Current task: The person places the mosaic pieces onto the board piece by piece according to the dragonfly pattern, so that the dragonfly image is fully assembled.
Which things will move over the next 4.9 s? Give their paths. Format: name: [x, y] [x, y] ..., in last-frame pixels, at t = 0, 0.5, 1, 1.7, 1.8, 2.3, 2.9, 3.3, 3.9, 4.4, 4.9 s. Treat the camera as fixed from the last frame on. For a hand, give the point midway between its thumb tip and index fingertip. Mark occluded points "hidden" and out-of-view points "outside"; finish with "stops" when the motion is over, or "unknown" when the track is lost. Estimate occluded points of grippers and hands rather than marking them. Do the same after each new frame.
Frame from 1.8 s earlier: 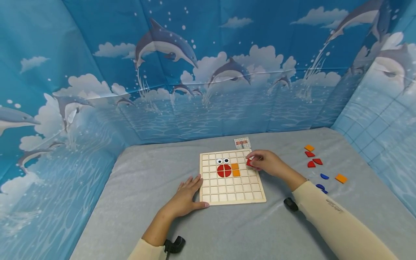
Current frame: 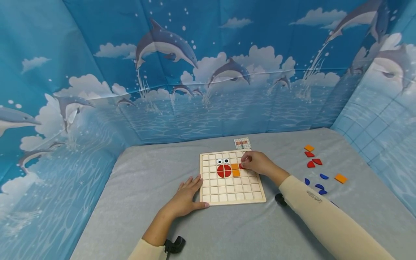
red quarter-circle piece: [311, 165] [311, 165] [311, 165] [311, 165] [311, 165] [311, 165] [312, 165] [307, 163] [289, 164] [274, 166] [259, 168]
right hand: [248, 163] [253, 150] [275, 143] [305, 146] [308, 148] [316, 160] [319, 165] [315, 162] [295, 163] [281, 166] [265, 168]

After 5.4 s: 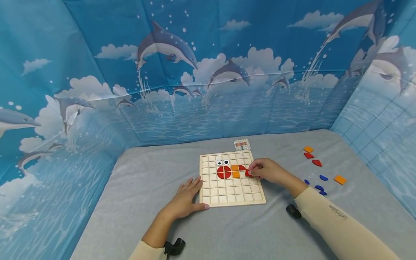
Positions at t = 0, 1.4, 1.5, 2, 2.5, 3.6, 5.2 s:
right hand: [255, 172] [250, 171] [250, 170] [263, 163] [283, 165] [342, 172] [350, 180]

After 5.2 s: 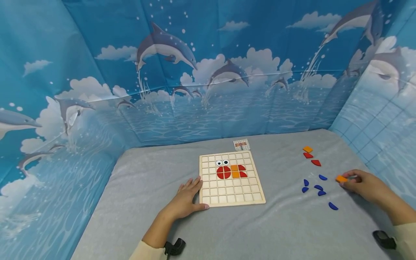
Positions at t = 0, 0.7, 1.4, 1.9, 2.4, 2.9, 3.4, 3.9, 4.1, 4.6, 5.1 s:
orange square piece: [342, 179] [304, 170] [252, 174] [229, 175] [219, 176] [215, 176] stops
right hand: [349, 179] [309, 170] [260, 174] [237, 177] [227, 178] [222, 177] [220, 177] [220, 173] [222, 167] [247, 148] [272, 140]

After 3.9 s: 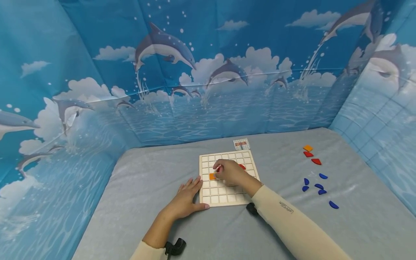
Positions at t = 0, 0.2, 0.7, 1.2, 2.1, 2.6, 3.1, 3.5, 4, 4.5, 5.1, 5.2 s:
orange square piece: [308, 148] [308, 148] [308, 148] [308, 148] [308, 148] [307, 147] [308, 147] [306, 146] [298, 142] [277, 144] [251, 152] [246, 153]
right hand: [220, 173] [222, 167] [247, 148] [272, 139] [310, 140] [316, 148] [317, 150] [315, 148] [305, 143] [283, 146] [257, 154] [254, 155]

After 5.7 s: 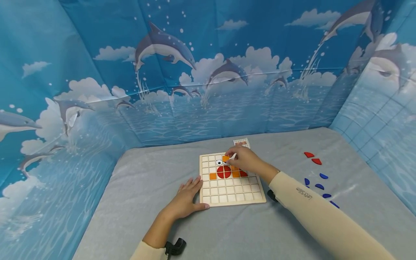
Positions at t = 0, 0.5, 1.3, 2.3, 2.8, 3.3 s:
orange square piece: [226, 158] [215, 166] [213, 169] stops
right hand: [232, 160] [220, 167] [218, 169] [240, 150] [273, 144] [305, 144]

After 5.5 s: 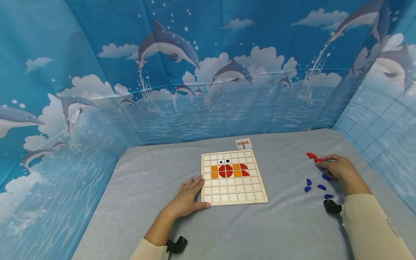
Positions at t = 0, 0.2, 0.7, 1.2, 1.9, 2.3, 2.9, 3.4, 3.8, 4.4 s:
red quarter-circle piece: hidden [318, 160] [304, 153] [286, 154] [259, 159] [241, 164] [220, 170] [209, 176] stops

